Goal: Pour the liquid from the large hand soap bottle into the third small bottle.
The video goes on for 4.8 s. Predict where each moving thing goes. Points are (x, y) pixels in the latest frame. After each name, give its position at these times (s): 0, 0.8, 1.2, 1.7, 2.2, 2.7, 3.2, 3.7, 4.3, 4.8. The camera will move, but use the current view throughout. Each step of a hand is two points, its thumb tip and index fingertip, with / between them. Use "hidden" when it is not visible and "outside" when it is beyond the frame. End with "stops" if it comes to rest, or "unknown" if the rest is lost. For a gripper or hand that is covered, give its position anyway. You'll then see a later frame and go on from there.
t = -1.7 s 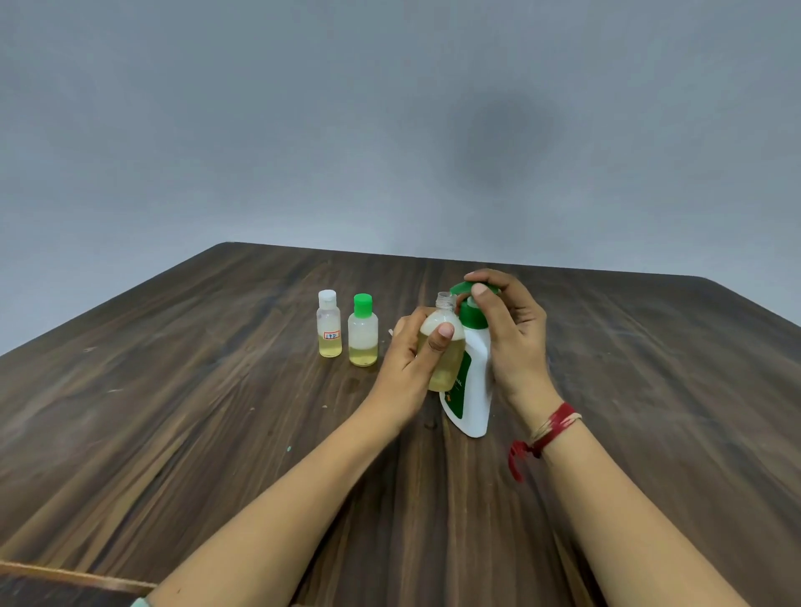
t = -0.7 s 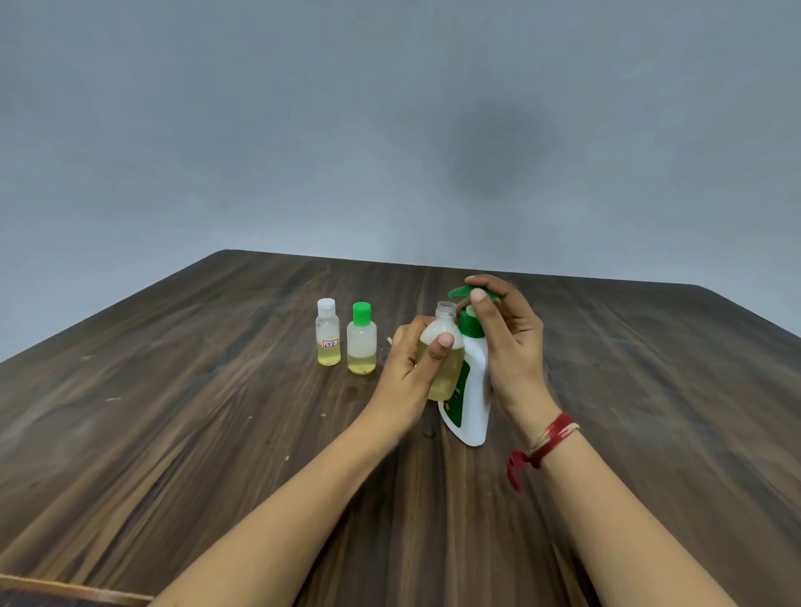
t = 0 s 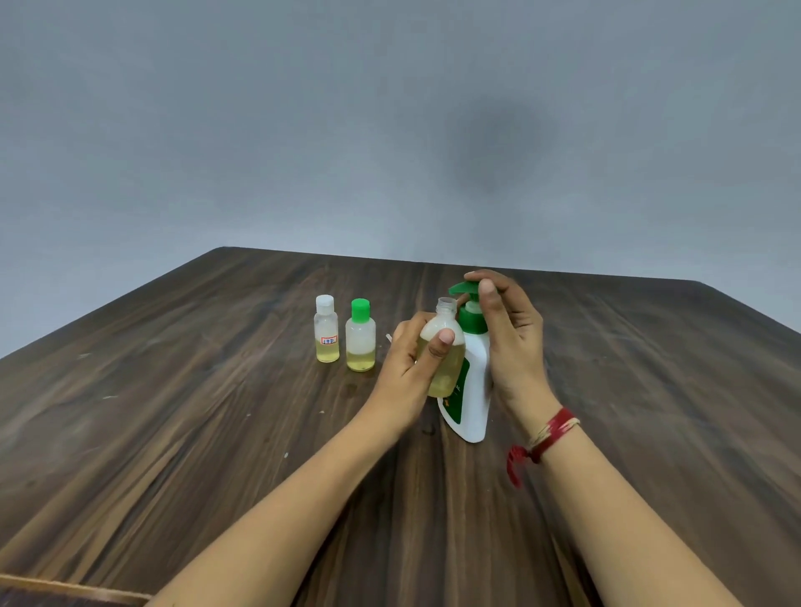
white Dettol soap bottle with green pump: (471, 372) (472, 373) (471, 373) (471, 372) (471, 373) (469, 372) (468, 374) (472, 373) (464, 373) (500, 359)
small clear bottle of yellow soap: (443, 352) (443, 351) (442, 351) (442, 352) (442, 351) (441, 352) (441, 352) (442, 351) (399, 326) (386, 320)
left hand: (458, 323)/(465, 328) (461, 325)/(466, 328) (460, 323)/(464, 329) (459, 323)/(466, 326) (459, 325)/(465, 327) (458, 325)/(463, 330) (456, 324)/(463, 327) (457, 325)/(464, 327) (407, 303)/(411, 308) (392, 295)/(400, 292)
right hand: (477, 285)/(464, 280) (470, 290)/(464, 285) (473, 288)/(465, 280) (472, 288)/(464, 279) (475, 288)/(464, 280) (473, 291)/(464, 283) (471, 291)/(463, 282) (470, 290)/(462, 280) (438, 348)/(483, 265) (502, 368)/(535, 285)

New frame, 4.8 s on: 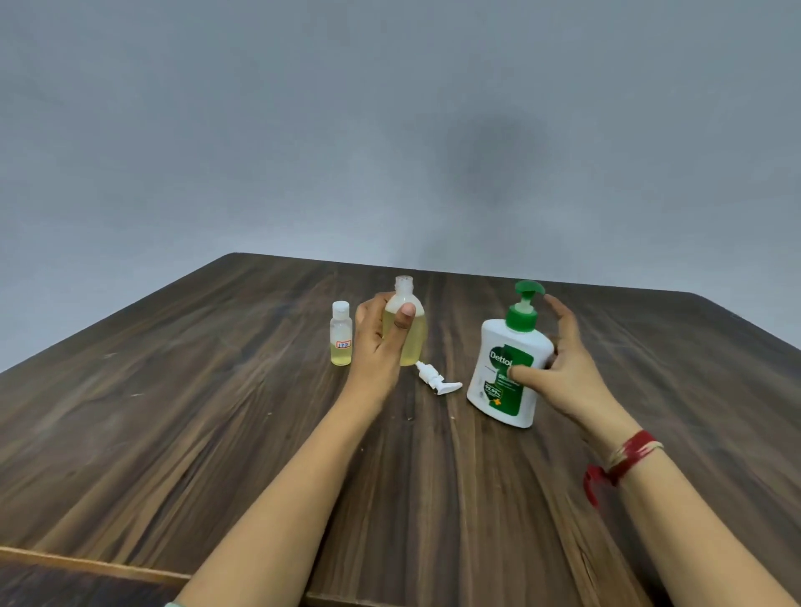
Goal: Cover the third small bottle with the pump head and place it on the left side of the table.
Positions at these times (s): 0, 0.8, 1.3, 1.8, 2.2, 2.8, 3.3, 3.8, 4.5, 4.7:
small clear bottle of yellow soap: (404, 325) (398, 322) (396, 320) (409, 329) (412, 332) (418, 336) stops
white pump head with tube: (432, 377) (424, 377) (440, 295) (514, 138) (474, 220) (454, 240) (438, 265) (436, 246) (444, 229) (438, 228)
left hand: (412, 302)/(417, 299) (410, 297)/(412, 296) (408, 292)/(408, 296) (421, 312)/(422, 303) (423, 313)/(426, 305) (429, 318)/(429, 306) stops
right hand: (510, 372)/(541, 294) (421, 388)/(418, 365) (438, 297)/(442, 282) (525, 130)/(515, 140) (484, 200)/(473, 220) (458, 212)/(458, 230) (435, 239)/(432, 249) (432, 218)/(427, 228) (444, 214)/(435, 202) (439, 211)/(431, 203)

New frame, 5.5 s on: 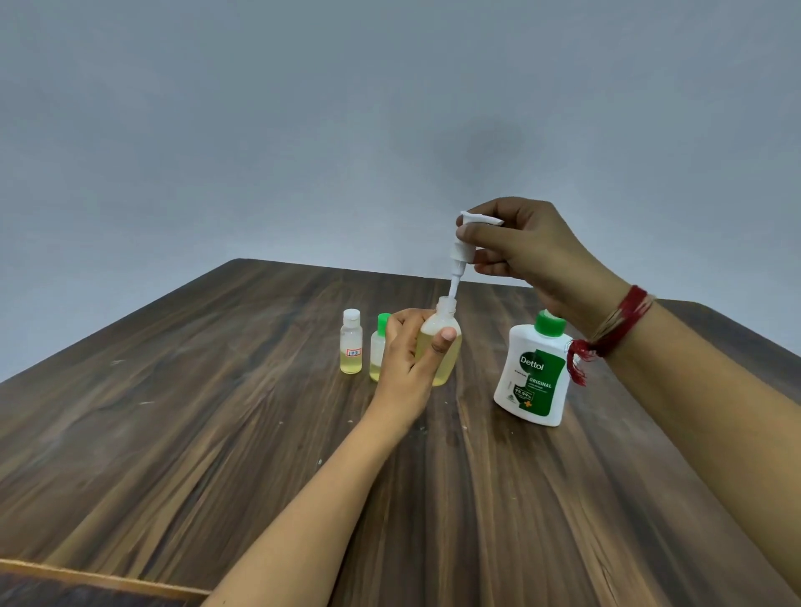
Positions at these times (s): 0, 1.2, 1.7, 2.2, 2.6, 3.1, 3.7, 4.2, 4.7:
white pump head with tube: (463, 249) (453, 268) (456, 260) (451, 272) (448, 282) (446, 288) stops
right hand: (460, 232)/(455, 229) (443, 252)/(448, 250) (448, 243)/(455, 232) (442, 256)/(450, 235) (439, 261)/(445, 240) (437, 267)/(440, 246) (443, 285)/(439, 241) (443, 299)/(445, 234) (441, 298)/(452, 228)

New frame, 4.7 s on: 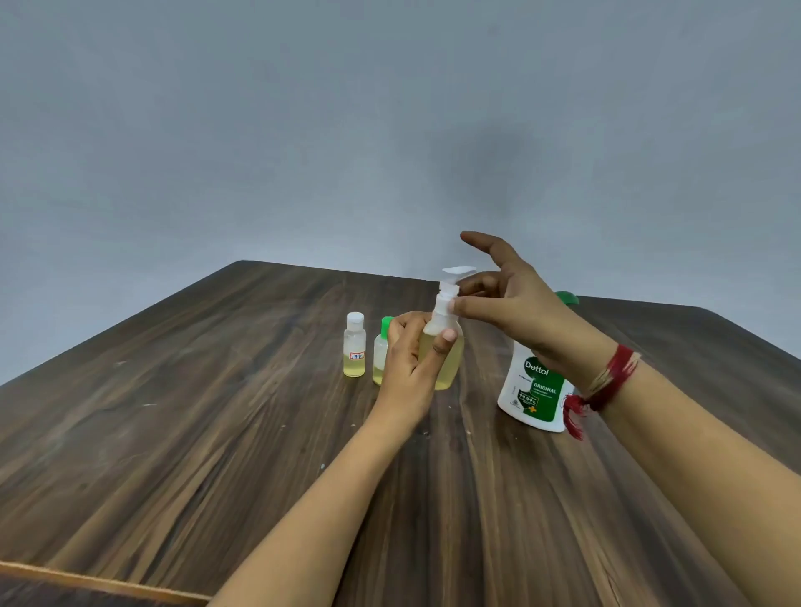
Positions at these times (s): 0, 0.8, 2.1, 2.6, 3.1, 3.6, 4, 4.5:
small clear bottle of yellow soap: (442, 349) (444, 349) (456, 358) (453, 356) (447, 358) (446, 360) (446, 365) (436, 365)
white pump head with tube: (447, 295) (450, 297) (462, 303) (459, 306) (450, 308) (453, 314) (449, 319) (441, 317)
left hand: (454, 330)/(452, 318) (456, 330)/(454, 321) (474, 345)/(468, 332) (477, 351)/(463, 334) (459, 354)/(453, 342) (458, 359)/(449, 344) (468, 357)/(446, 347) (452, 358)/(435, 346)
right hand: (446, 302)/(457, 232) (450, 305)/(463, 233) (455, 315)/(460, 260) (447, 320)/(475, 273) (439, 323)/(477, 279) (440, 336)/(476, 289) (463, 338)/(489, 308) (450, 349)/(445, 336)

